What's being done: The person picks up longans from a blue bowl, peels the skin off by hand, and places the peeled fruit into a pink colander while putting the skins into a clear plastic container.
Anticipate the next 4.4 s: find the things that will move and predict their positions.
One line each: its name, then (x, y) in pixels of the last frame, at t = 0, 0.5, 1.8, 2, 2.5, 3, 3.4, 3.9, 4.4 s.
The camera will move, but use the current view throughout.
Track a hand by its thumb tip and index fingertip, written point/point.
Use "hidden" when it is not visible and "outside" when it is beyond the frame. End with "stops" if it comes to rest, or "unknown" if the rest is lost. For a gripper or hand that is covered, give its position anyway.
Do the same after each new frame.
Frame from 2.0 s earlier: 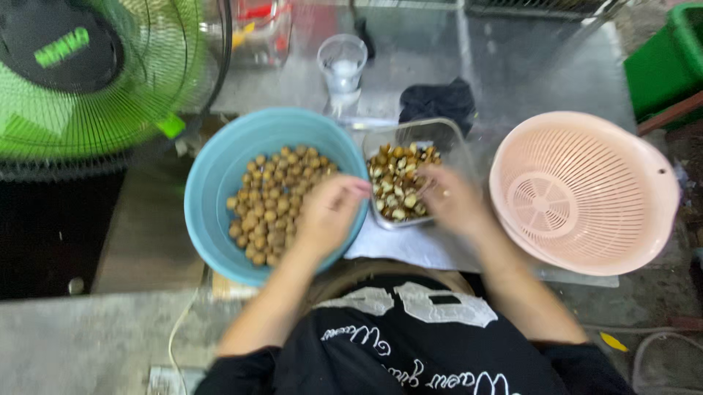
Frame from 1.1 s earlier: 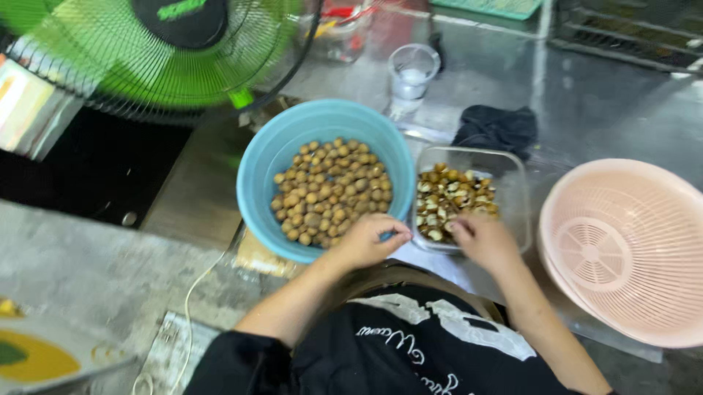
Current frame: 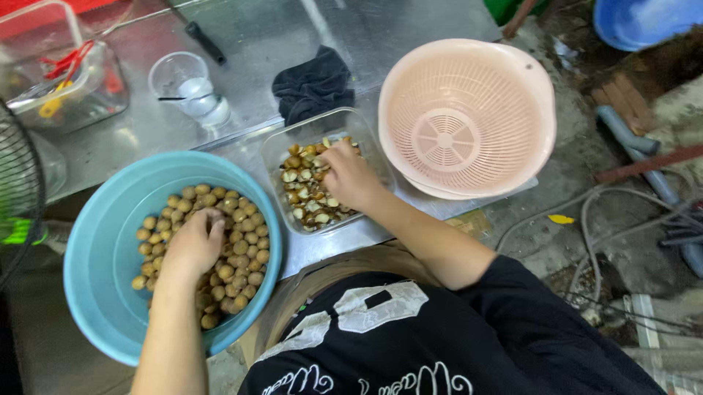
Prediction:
thin metal pitting tool: hidden (311, 257) (337, 205) (331, 207) (316, 206) (302, 206) (292, 206) (281, 211) (331, 214)
longan fruit: hidden (208, 232) (282, 208) (281, 207) (314, 227) (279, 207) (269, 204) (265, 209) (279, 218)
left hand: (218, 226)/(214, 219) (189, 243)/(203, 217) (277, 211)/(287, 196) (278, 210)/(286, 195) (307, 229)/(318, 225) (280, 216)/(275, 190) (270, 215)/(264, 189) (273, 219)/(259, 199) (264, 206)/(291, 214)
right hand: (328, 179)/(323, 163) (312, 267)/(304, 238) (300, 221)/(270, 204) (293, 218)/(268, 205) (318, 175)/(304, 167) (310, 211)/(301, 202) (304, 212)/(291, 204) (287, 218)/(279, 211) (287, 225)/(294, 218)

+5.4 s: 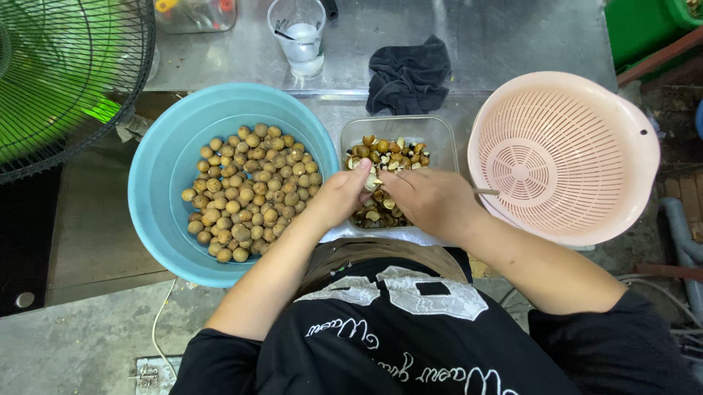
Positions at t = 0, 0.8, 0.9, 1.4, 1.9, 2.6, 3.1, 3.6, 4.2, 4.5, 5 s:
pink plastic colander: (564, 158) (564, 158) (564, 158) (564, 158) (564, 158) (564, 158) (564, 158) (564, 158) (572, 188) (540, 163) (538, 135)
black cloth: (409, 77) (409, 77) (409, 77) (409, 77) (409, 77) (409, 77) (409, 77) (409, 77) (430, 87) (407, 72) (371, 61)
thin metal pitting tool: (435, 187) hidden hidden hidden hidden (416, 150) (412, 178) (397, 182) (645, 266) (600, 247) (513, 243)
longan fruit: (371, 181) (377, 186) (373, 186) (374, 170) (384, 170) (379, 166) (410, 186) (412, 193) (496, 169) stops
left hand: (366, 161)/(369, 193) (368, 170)/(370, 182) (370, 167)/(371, 185) (367, 164)/(373, 170) (379, 174)/(384, 160) (374, 169)/(379, 156) (390, 184)/(398, 166) (395, 176)/(407, 168) (399, 118)/(415, 72) (385, 80)/(380, 61) (198, 179)/(185, 155)
right hand: (391, 191)/(384, 176) (390, 190)/(391, 197) (388, 190)/(387, 198) (402, 186)/(399, 180) (394, 170)/(393, 160) (409, 161)/(409, 159) (397, 195)/(401, 175) (417, 196)/(424, 185) (632, 252)/(638, 247) (602, 218)/(597, 215) (428, 255)/(425, 233)

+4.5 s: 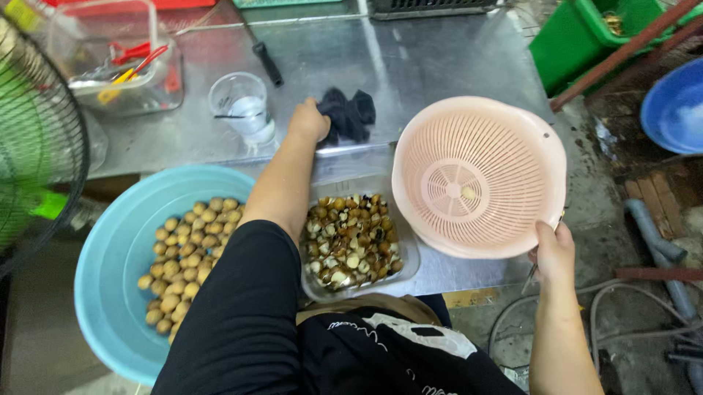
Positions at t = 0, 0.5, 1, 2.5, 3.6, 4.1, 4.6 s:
pink plastic colander: (479, 178) (470, 152) stops
black cloth: (346, 115) (310, 110) stops
thin metal pitting tool: (546, 247) (468, 257) (380, 269) (375, 240) (336, 232) (326, 235) (374, 248)
left hand: (327, 125)/(320, 109) (149, 253)/(133, 230) (202, 204)/(204, 194) (308, 236)/(318, 219) (309, 234)/(311, 209) (316, 235)/(312, 215) (308, 222)/(322, 242)
right hand: (541, 220)/(537, 217) (391, 284)/(384, 265) (382, 280)/(375, 261) (331, 252)/(302, 230) (340, 239)/(330, 231) (328, 240)/(324, 231) (327, 252)/(339, 250)

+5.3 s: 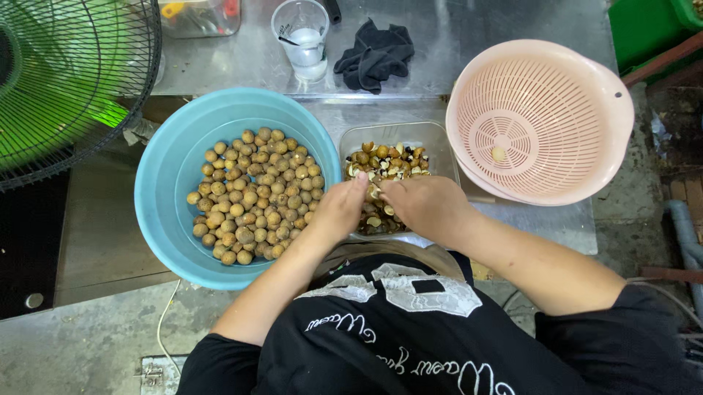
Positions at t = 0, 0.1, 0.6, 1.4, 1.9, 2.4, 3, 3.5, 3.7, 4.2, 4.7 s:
thin metal pitting tool: (434, 194) hidden hidden hidden hidden hidden hidden (427, 191) (435, 186) (429, 186) (409, 172)
longan fruit: (371, 191) (373, 194) (369, 190) (376, 180) (382, 177) (394, 182) (512, 135) stops
longan fruit: hidden hidden hidden hidden hidden hidden hidden (356, 176) (362, 178) (364, 178) (379, 180)
left hand: (361, 178)/(361, 205) (365, 181)/(361, 198) (362, 170)/(379, 202) (367, 182)/(372, 169) (374, 185)/(374, 168) (377, 170)/(387, 161) (308, 198)/(299, 185) (345, 178)/(362, 164) (351, 176)/(369, 167) (356, 177)/(374, 172) (376, 187)/(386, 167)
right hand: (388, 201)/(387, 192) (386, 202)/(390, 201) (385, 194)/(382, 208) (389, 173)/(391, 165) (402, 188)/(407, 166) (413, 177)/(412, 169) (433, 184)/(423, 165) (384, 194)/(361, 165) (385, 194)/(356, 166) (379, 185)/(360, 169) (413, 181)/(405, 162)

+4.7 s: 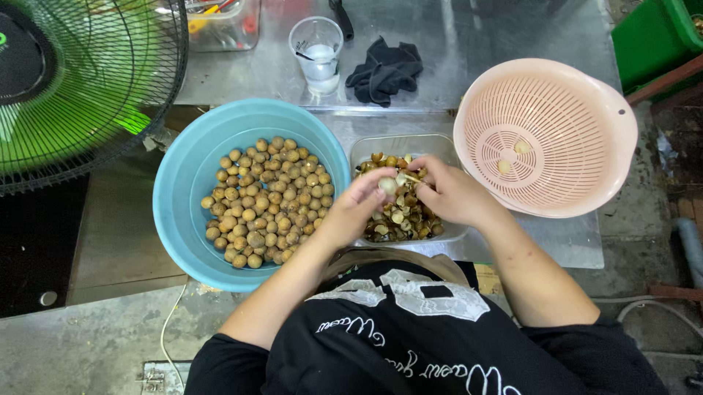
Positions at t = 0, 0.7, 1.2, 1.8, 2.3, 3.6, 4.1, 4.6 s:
thin metal pitting tool: (415, 180) (398, 181) (441, 205) (440, 202) (439, 203) (390, 195) hidden hidden
longan fruit: (387, 187) (383, 176) (378, 191) (378, 202) (375, 201) (381, 193) (377, 188) (386, 193)
left hand: (384, 194)/(394, 174) (381, 185)/(380, 161) (372, 178)/(381, 196) (373, 182)/(375, 206) (369, 184)/(377, 206) (379, 191)/(384, 184) (372, 188)/(379, 183) (376, 187)/(386, 185)
right hand: (419, 189)/(412, 170) (404, 186)/(396, 174) (393, 201)/(399, 197) (403, 209)/(392, 192) (393, 208)/(391, 199) (393, 203)/(398, 204) (390, 197)/(393, 198) (398, 198)/(398, 199)

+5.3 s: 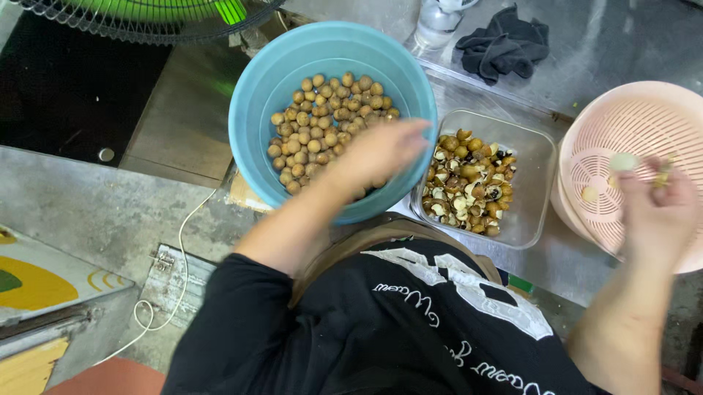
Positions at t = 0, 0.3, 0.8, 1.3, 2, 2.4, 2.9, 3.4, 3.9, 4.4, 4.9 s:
thin metal pitting tool: (662, 176) (601, 175) (485, 174) (558, 201) (519, 184) (500, 176) (500, 174) (547, 216) (547, 210) (554, 209) hidden
longan fruit: hidden hidden (448, 145) (463, 159) (476, 181) (483, 160) (483, 167) (472, 174) (463, 180) (472, 179) (470, 194)
left hand: (422, 149)/(428, 127) (353, 147)/(365, 132) (437, 140)/(459, 142) (455, 148)/(475, 154) (470, 186)/(489, 187) (475, 167)/(493, 146) (479, 170)/(493, 157) (465, 164)/(475, 173) (466, 163)/(460, 190) (477, 179)/(470, 177) (473, 168)/(458, 191)
right hand: (621, 175)/(637, 170) (592, 183)/(581, 167) (488, 186)/(483, 152) (497, 184)/(486, 151) (511, 178)/(507, 158) (507, 188)/(497, 173) (503, 186)/(502, 176) (493, 190)/(505, 192) (496, 194)/(500, 193) (495, 190)/(501, 195) (485, 200)/(481, 213)

